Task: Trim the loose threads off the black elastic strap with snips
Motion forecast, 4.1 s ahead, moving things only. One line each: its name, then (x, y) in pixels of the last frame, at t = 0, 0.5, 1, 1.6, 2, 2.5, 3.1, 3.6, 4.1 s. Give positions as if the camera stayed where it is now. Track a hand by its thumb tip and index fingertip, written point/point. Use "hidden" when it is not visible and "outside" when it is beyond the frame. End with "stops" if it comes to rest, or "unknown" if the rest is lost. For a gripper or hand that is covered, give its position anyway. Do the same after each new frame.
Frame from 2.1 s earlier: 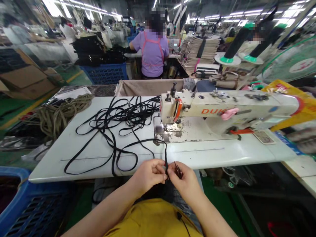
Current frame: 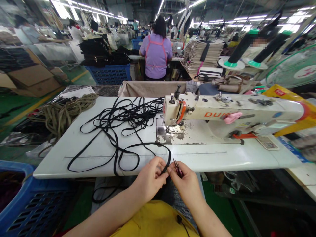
thread snips: (178, 169) (172, 168) (171, 168) (170, 167) (173, 168) (172, 168) (171, 168) (171, 168) (177, 167)
left hand: (169, 173)/(165, 167) (159, 164)/(161, 164) (163, 164)/(164, 164) (164, 165)/(164, 169) (163, 164)/(165, 169) (164, 165)/(164, 173) (164, 165)/(163, 175) (164, 165)/(163, 174) (168, 170)/(167, 171)
right hand: (169, 167)/(170, 172) (172, 168)/(169, 164) (173, 170)/(171, 164) (172, 170)/(170, 166) (171, 169)/(172, 171) (173, 171)/(172, 170) (174, 171)/(173, 170) (172, 171)/(171, 171) (172, 169)/(175, 174)

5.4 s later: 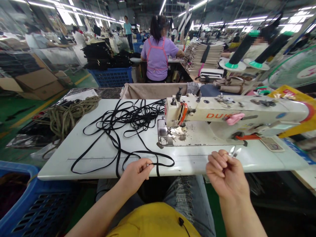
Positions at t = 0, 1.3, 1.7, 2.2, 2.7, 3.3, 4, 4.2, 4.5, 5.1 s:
black elastic strap: (159, 164) (142, 175) (152, 180) (156, 179) (158, 177) (161, 179) (160, 178) (160, 177) stops
thread snips: (232, 154) hidden (169, 180) (172, 182) (179, 178) (172, 179) (168, 190) (164, 192) (162, 195) (175, 182)
left hand: (153, 165)/(153, 169) (126, 177)/(125, 181) (148, 181)/(150, 185) (152, 182)/(155, 184) (154, 175)/(155, 181) (157, 182)/(158, 184) (158, 179)/(159, 182) (159, 180)/(160, 181) (159, 179)/(160, 181) (159, 177)/(159, 180)

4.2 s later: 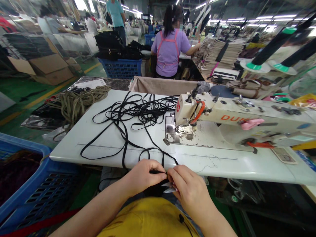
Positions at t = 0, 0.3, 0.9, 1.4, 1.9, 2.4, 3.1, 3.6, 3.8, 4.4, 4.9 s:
black elastic strap: (167, 173) (166, 172) (168, 171) (171, 175) (170, 170) (169, 172) (169, 172) (171, 168) (171, 168) (170, 166) (169, 165)
thread snips: (170, 188) (169, 190) (183, 180) (197, 179) (185, 176) (185, 173) (184, 177) (192, 178) (192, 179) (193, 183) (192, 178)
left hand: (166, 176)/(167, 177) (166, 174)/(166, 176) (166, 173)/(165, 175) (166, 173)/(165, 175) (167, 174)/(166, 175) (167, 174)/(166, 177) (167, 174)/(165, 176) (162, 167)/(161, 171) (160, 167)/(158, 172) (154, 165)/(154, 166) (153, 165)/(155, 161)
right hand: (173, 178)/(167, 174) (172, 180)/(166, 171) (179, 173)/(171, 169) (185, 168)/(182, 171) (180, 169)/(176, 171) (173, 171)/(173, 171) (174, 172)/(172, 169) (184, 168)/(179, 169) (190, 170)/(181, 167) (197, 173)/(187, 167) (196, 172)/(185, 164)

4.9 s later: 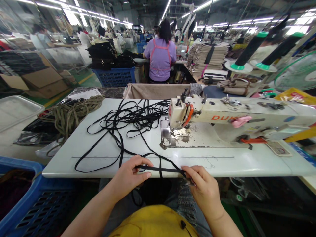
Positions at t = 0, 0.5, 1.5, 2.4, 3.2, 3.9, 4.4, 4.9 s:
black elastic strap: (166, 170) (171, 172) (162, 173) (163, 180) (144, 177) (144, 179) (134, 165) (143, 156)
thread snips: (190, 181) (194, 184) (198, 175) (186, 182) (192, 173) (168, 190) (169, 182) (166, 177)
left hand: (149, 172)/(151, 168) (155, 183)/(157, 176) (138, 167)/(134, 176) (157, 184)/(161, 178) (158, 201)/(155, 205) (151, 184)/(155, 187) (130, 149)/(136, 152) (125, 139)/(129, 137)
right hand: (194, 175)/(182, 168) (179, 182)/(183, 191) (186, 173)/(190, 182) (173, 187)/(172, 189) (179, 173)/(180, 177) (160, 202)/(153, 182) (155, 186)/(154, 178) (152, 180)/(153, 183)

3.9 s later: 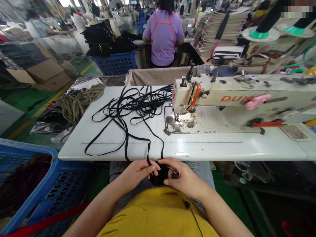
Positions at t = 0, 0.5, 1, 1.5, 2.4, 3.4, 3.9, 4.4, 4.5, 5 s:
black elastic strap: (149, 162) (139, 148) (147, 141) (165, 149) (165, 154) (161, 154) (122, 140) (143, 154) (151, 160) (146, 166)
thread snips: (173, 172) (174, 164) (171, 159) (183, 145) (195, 149) (185, 149) (198, 156) (213, 164) (216, 166) (167, 161)
left hand: (156, 167)/(160, 169) (133, 133)/(139, 136) (128, 124)/(132, 122) (165, 161)/(169, 159) (162, 159)/(162, 164) (162, 165)/(162, 168) (120, 147)/(125, 149) (143, 161)/(149, 166) (151, 170)/(155, 177) (145, 177)/(137, 192)
right hand: (165, 182)/(158, 165) (160, 168)/(158, 161) (156, 162)/(158, 165) (166, 145)/(164, 141) (183, 145)/(177, 152) (169, 148)/(171, 160) unknown

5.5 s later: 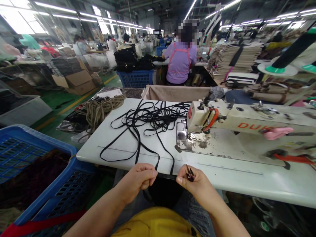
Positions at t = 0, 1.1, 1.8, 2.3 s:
black elastic strap: (166, 176) (174, 177) stops
thread snips: (190, 174) (196, 188) (185, 198) (179, 198)
left hand: (158, 171)/(150, 182) (167, 173)/(166, 179) (171, 177)/(172, 182) (174, 177)/(173, 182)
right hand: (175, 175)/(181, 181) (188, 180)/(182, 176) (183, 184)/(176, 180) (183, 184)/(175, 178)

